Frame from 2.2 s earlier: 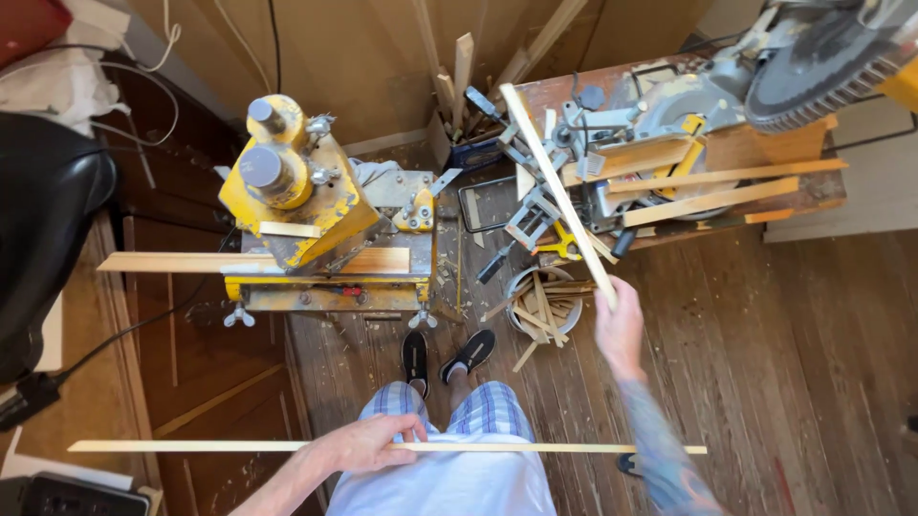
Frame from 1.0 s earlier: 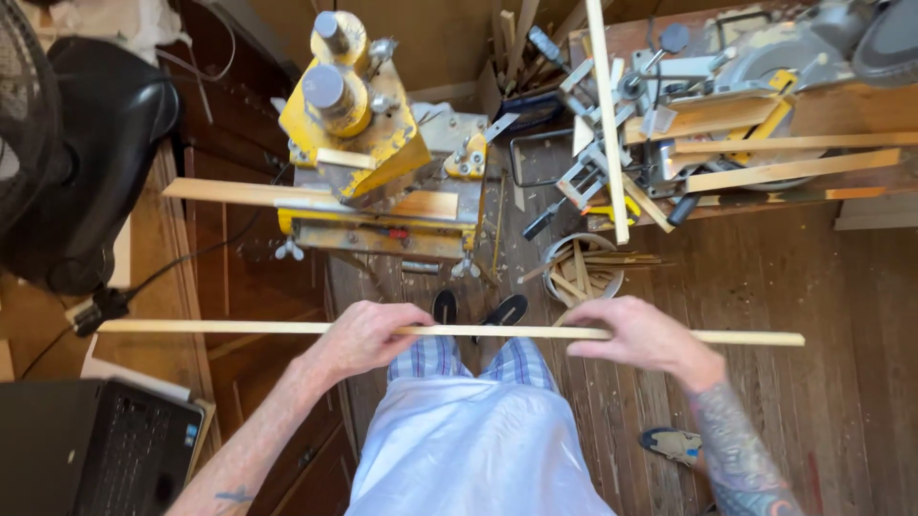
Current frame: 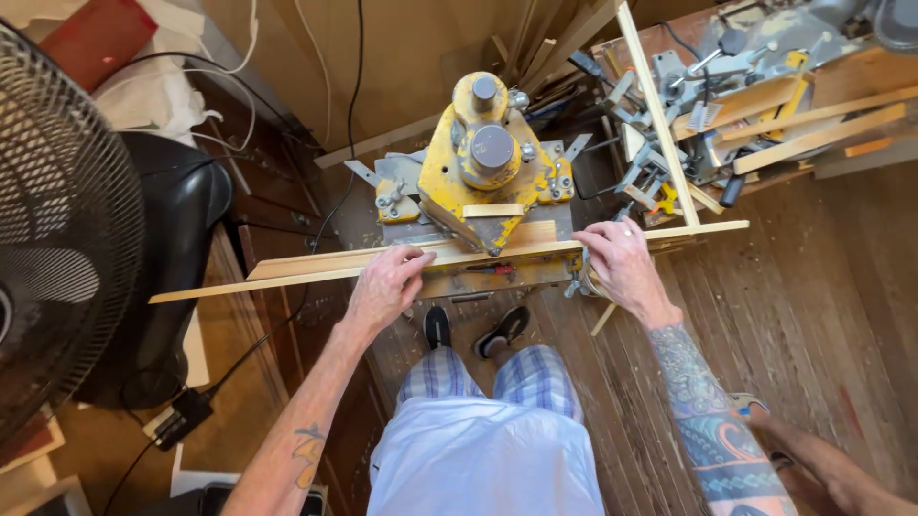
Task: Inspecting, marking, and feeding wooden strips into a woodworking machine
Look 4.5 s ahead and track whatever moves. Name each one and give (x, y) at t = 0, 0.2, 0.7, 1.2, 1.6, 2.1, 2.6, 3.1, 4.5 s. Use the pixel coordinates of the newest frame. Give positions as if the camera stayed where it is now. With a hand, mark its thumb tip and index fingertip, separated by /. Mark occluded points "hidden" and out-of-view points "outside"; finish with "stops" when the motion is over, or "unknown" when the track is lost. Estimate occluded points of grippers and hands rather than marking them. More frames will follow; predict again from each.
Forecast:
long thin wooden strip with mitred tip: (450, 259) (445, 256) (446, 255) (434, 254) (437, 252) (436, 253) (433, 253) (432, 254) (421, 274)
left hand: (417, 274)/(432, 261) (417, 268)/(430, 259) (433, 272)/(434, 254) stops
right hand: (588, 252)/(575, 238) (586, 253)/(574, 237) (573, 238)/(569, 241) (558, 229)/(558, 239) stops

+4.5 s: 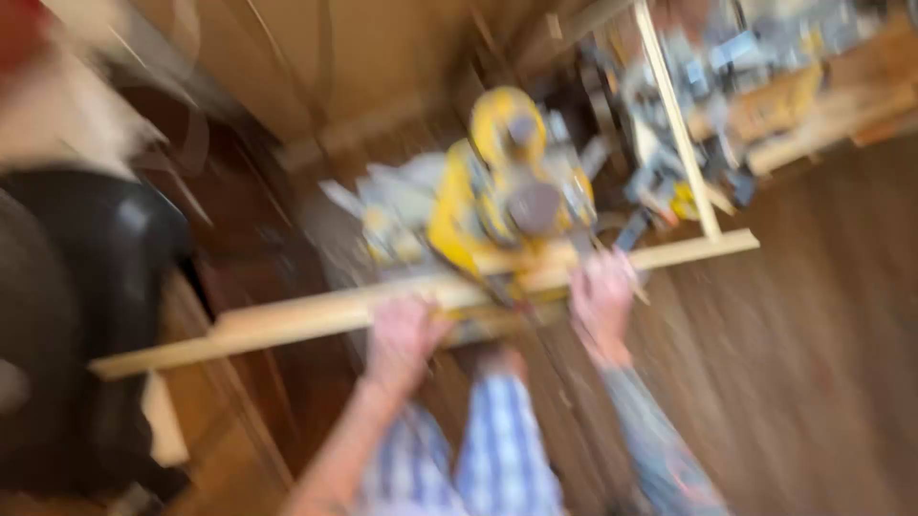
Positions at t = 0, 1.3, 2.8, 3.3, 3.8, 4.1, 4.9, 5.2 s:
long thin wooden strip with mitred tip: (427, 301) (438, 319) (333, 316) (366, 284) (366, 291) (313, 295) (321, 307) (310, 303)
pale wooden strip offcut: hidden hidden (652, 234) (831, 170) (790, 70) (822, 71) (809, 74) (809, 74)
left hand: (446, 295)/(430, 274) (428, 252)/(416, 239) (455, 304)/(439, 283) (422, 289)/(423, 273) (410, 324)/(401, 305) (388, 334)/(372, 331) (428, 298)/(434, 281) (428, 299)/(434, 288)
right hand: (579, 241)/(582, 253) (575, 209)/(585, 206) (641, 276)/(642, 268) (842, 193)/(838, 185) (827, 71)/(824, 68) (839, 83)/(829, 74) (595, 279)/(591, 270) (552, 255)/(536, 250)

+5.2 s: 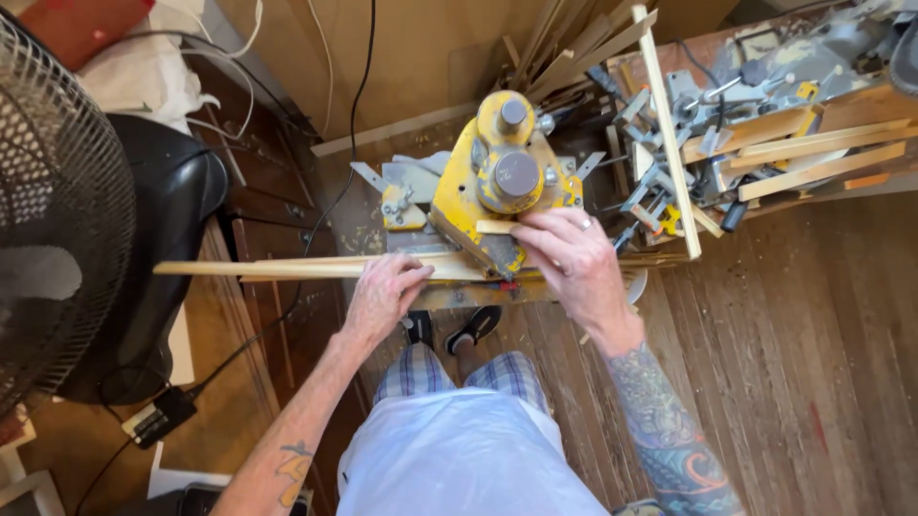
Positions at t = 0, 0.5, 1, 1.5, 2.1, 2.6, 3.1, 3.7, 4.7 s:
long thin wooden strip with mitred tip: (323, 269) (307, 272) (297, 269) (303, 265) (303, 252) (291, 252) stops
small wooden block: (505, 226) (436, 289) (432, 279) hidden hidden hidden hidden hidden hidden
left hand: (424, 284)/(430, 275) (414, 287)/(424, 273) (415, 284)/(426, 274) (407, 271)/(421, 263) (405, 254)/(419, 249) (408, 248)/(426, 245) (417, 252)/(427, 245) stops
right hand: (526, 238)/(513, 231) (456, 301)/(438, 291) (450, 287)/(436, 269) (478, 307)/(467, 292) (572, 241)/(563, 232) (571, 229)/(575, 233) (585, 230)/(575, 240) stops

